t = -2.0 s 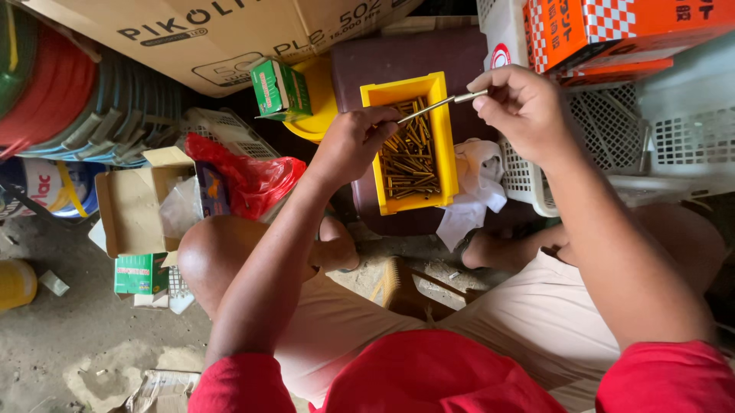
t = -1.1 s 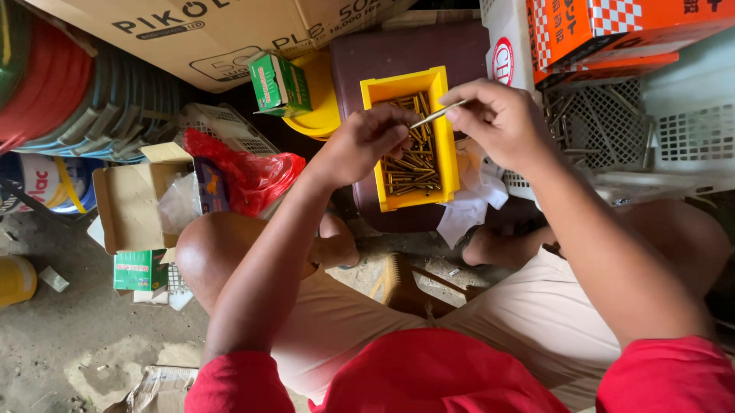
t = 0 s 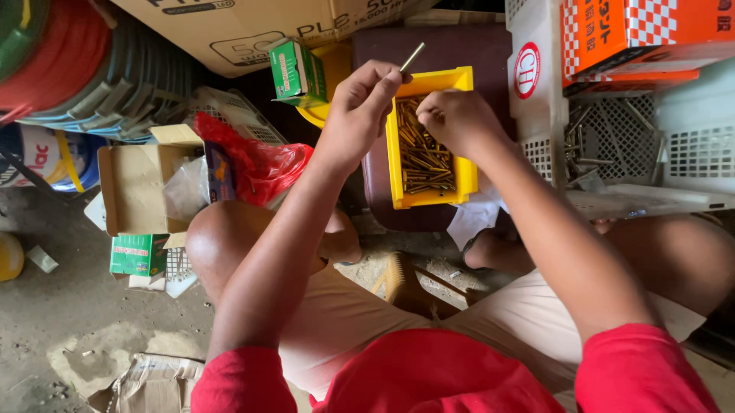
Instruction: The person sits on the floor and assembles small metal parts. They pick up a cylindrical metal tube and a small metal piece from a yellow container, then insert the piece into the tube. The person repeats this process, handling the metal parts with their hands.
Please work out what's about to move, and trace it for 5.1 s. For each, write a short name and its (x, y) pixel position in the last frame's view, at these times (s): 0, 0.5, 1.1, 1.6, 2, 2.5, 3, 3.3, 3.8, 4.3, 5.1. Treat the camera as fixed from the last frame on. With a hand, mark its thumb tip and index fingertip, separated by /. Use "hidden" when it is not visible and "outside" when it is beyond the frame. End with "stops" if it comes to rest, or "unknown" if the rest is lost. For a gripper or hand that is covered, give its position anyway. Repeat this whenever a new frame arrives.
thin metal bolt: (410, 61) (413, 63) (410, 63) (405, 62) (410, 66) (446, 109) (450, 112) (431, 137) (451, 132) (453, 125) (427, 83)
metal sleeve tube: hidden hidden hidden hidden (442, 98) (491, 89) (489, 94) (458, 124) (462, 122) (461, 119) (428, 81)
left hand: (394, 76)/(406, 86) (395, 79)/(404, 90) (387, 78)/(398, 94) (383, 77)/(390, 95) (388, 79)/(398, 96) (424, 115)/(424, 130) (427, 116)/(428, 133) (433, 123)/(445, 129) (443, 124)/(450, 139) (443, 114)/(443, 140) (413, 98)/(430, 105)
right hand: (424, 113)/(424, 128) (410, 123)/(412, 136) (417, 124)/(415, 135) (419, 115)/(417, 123) (442, 104)/(439, 91) (493, 94)/(500, 83) (487, 98)/(495, 87) (449, 134)/(456, 118) (445, 136)/(454, 120) (463, 119)/(455, 112) (460, 114)/(457, 102)

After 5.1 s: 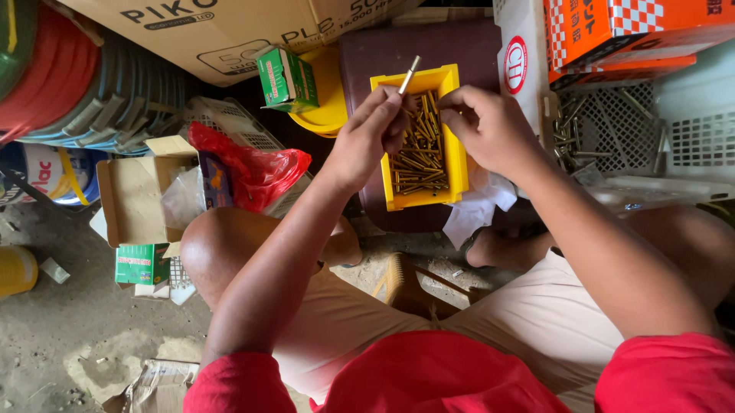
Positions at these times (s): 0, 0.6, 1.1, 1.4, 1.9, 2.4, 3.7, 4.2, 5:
thin metal bolt: (405, 84) (392, 91) (385, 85) (400, 97) (404, 96) (386, 85) (378, 98) (385, 103) (393, 94)
metal sleeve tube: (407, 81) (395, 76) (386, 72) (401, 85) (406, 85) (383, 73) (358, 73) (366, 79) (383, 82)
metal anchor bolt with sleeve: hidden hidden (422, 94) (413, 99) (418, 96) (429, 119) hidden hidden (412, 122)
left hand: (393, 99)/(410, 106) (387, 96)/(406, 93) (380, 93)/(401, 84) (393, 105)/(410, 93) (397, 107)/(414, 93) (387, 99)/(398, 87) (372, 89)/(377, 89) (378, 93)/(386, 93) (390, 98)/(400, 91)
right hand: (443, 112)/(440, 101) (420, 155)/(422, 162) (423, 116)/(423, 100) (408, 118)/(412, 107) (414, 115)/(415, 108) (399, 137)/(404, 143) (411, 144)/(413, 154) (406, 149)/(400, 157) (418, 140)/(407, 141)

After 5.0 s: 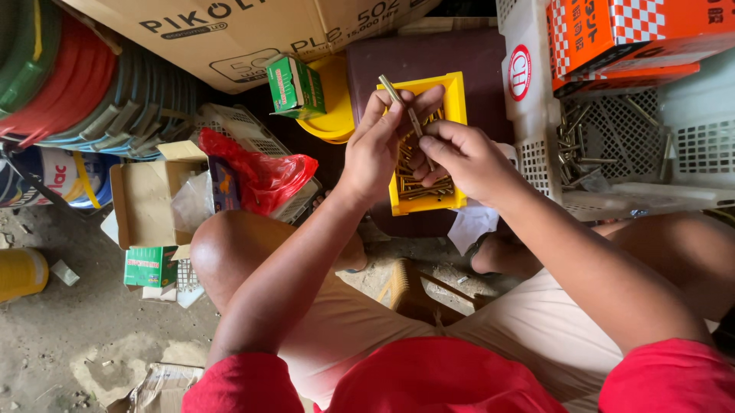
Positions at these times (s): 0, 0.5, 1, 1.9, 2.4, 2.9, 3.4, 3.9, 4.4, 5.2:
metal sleeve tube: (390, 89) (393, 92) (402, 110) (394, 111) (390, 96) hidden hidden hidden hidden hidden
metal anchor bolt with sleeve: (418, 128) (420, 135) (427, 134) (426, 148) (419, 142) (423, 119) (405, 102) (379, 81) (357, 68) (359, 71)
left hand: (397, 104)/(407, 97) (400, 107)/(405, 99) (419, 127)/(420, 111) (415, 125)/(416, 115) (396, 106)/(411, 109) (429, 127)/(435, 121) (408, 111)/(422, 118) (373, 91)/(391, 101) (352, 72)/(368, 83) (369, 81)/(367, 91)
right hand: (423, 145)/(413, 147) (425, 144)/(411, 154) (428, 147)/(415, 146) (430, 151)/(415, 155) (427, 157)/(415, 162) (443, 139)/(426, 119) (429, 151)/(421, 96) (438, 114)/(437, 107) (419, 122)/(421, 122) (411, 169)/(393, 142)

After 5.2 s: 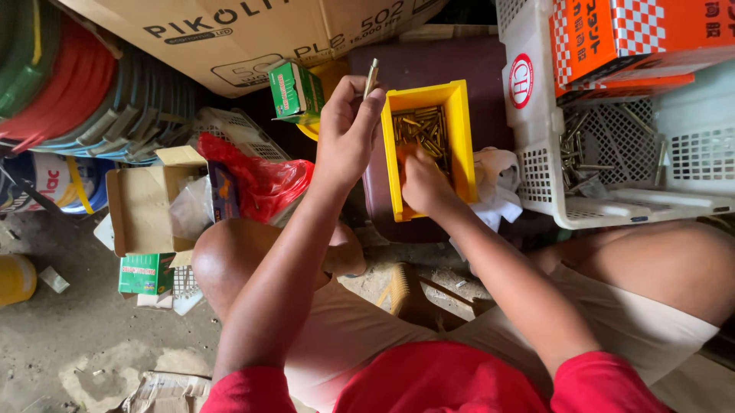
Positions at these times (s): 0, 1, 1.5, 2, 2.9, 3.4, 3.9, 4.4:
metal anchor bolt with sleeve: (370, 81) (377, 86) (382, 87) (386, 89) (387, 90) (385, 91) (391, 92) (394, 93)
left hand: (379, 91)/(377, 101) (387, 98)/(393, 98) (389, 98)/(395, 102) (391, 98)/(397, 105) (392, 102)/(398, 109) (391, 102)/(397, 111) (396, 105)/(400, 113) (398, 106)/(402, 114)
right hand: (414, 175)/(395, 148) (402, 142)/(413, 118) (408, 141)/(423, 120) (403, 130)/(431, 129) (431, 125)/(436, 124) (431, 119)/(425, 124) (427, 127)/(429, 131) (427, 138)/(426, 147)

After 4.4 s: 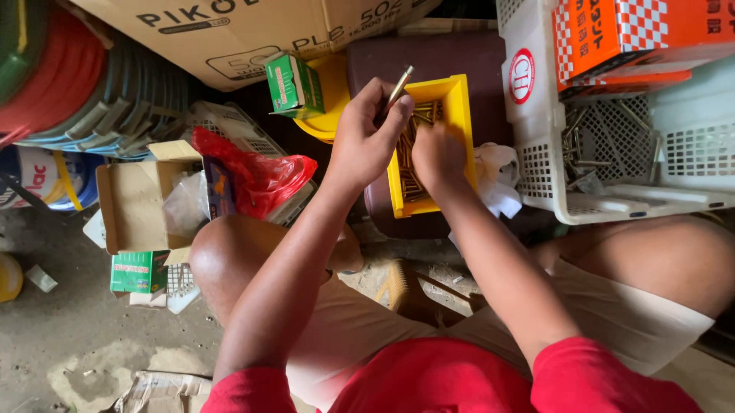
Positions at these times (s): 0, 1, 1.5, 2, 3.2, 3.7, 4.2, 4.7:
metal anchor bolt with sleeve: (400, 86) (385, 80) (381, 82) (380, 82) (397, 87) stops
left hand: (403, 99)/(407, 108) (393, 92)/(381, 111) (391, 93)/(377, 112) (390, 94)/(376, 115) (399, 94)/(402, 104) stops
right hand: (427, 133)/(426, 142) (425, 106)/(435, 113) (420, 114)/(423, 120) (421, 113)/(426, 120) (479, 133)/(479, 125) (475, 121)/(473, 116) (473, 119)/(472, 115) (487, 120)/(476, 113)

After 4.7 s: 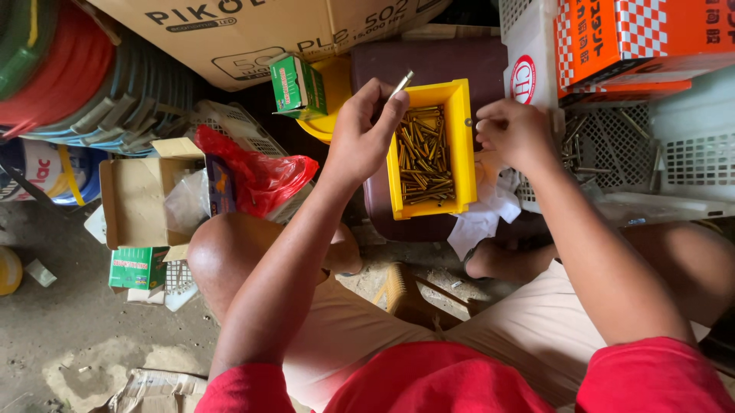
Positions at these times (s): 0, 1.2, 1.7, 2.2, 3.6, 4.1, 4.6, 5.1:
metal anchor bolt with sleeve: (400, 87) (430, 112) (401, 93) (400, 92) (402, 92) (423, 119) (452, 148) (454, 155)
small metal washer: hidden (440, 107) (410, 87) (408, 85) (409, 86) (436, 115) (463, 146) (463, 154)
left hand: (399, 95)/(406, 107) (419, 118)/(420, 127) (389, 101)/(391, 111) (389, 102)/(391, 111) (391, 100)/(392, 111) (411, 125)/(414, 132) (443, 149)/(438, 156) (443, 158)/(438, 164)
right hand: (487, 123)/(477, 117) (470, 92)/(462, 79) (429, 123)/(429, 126) (436, 122)/(434, 121) (419, 120)/(418, 120) (460, 132)/(456, 115) (474, 149)/(472, 137) (474, 153)/(475, 146)

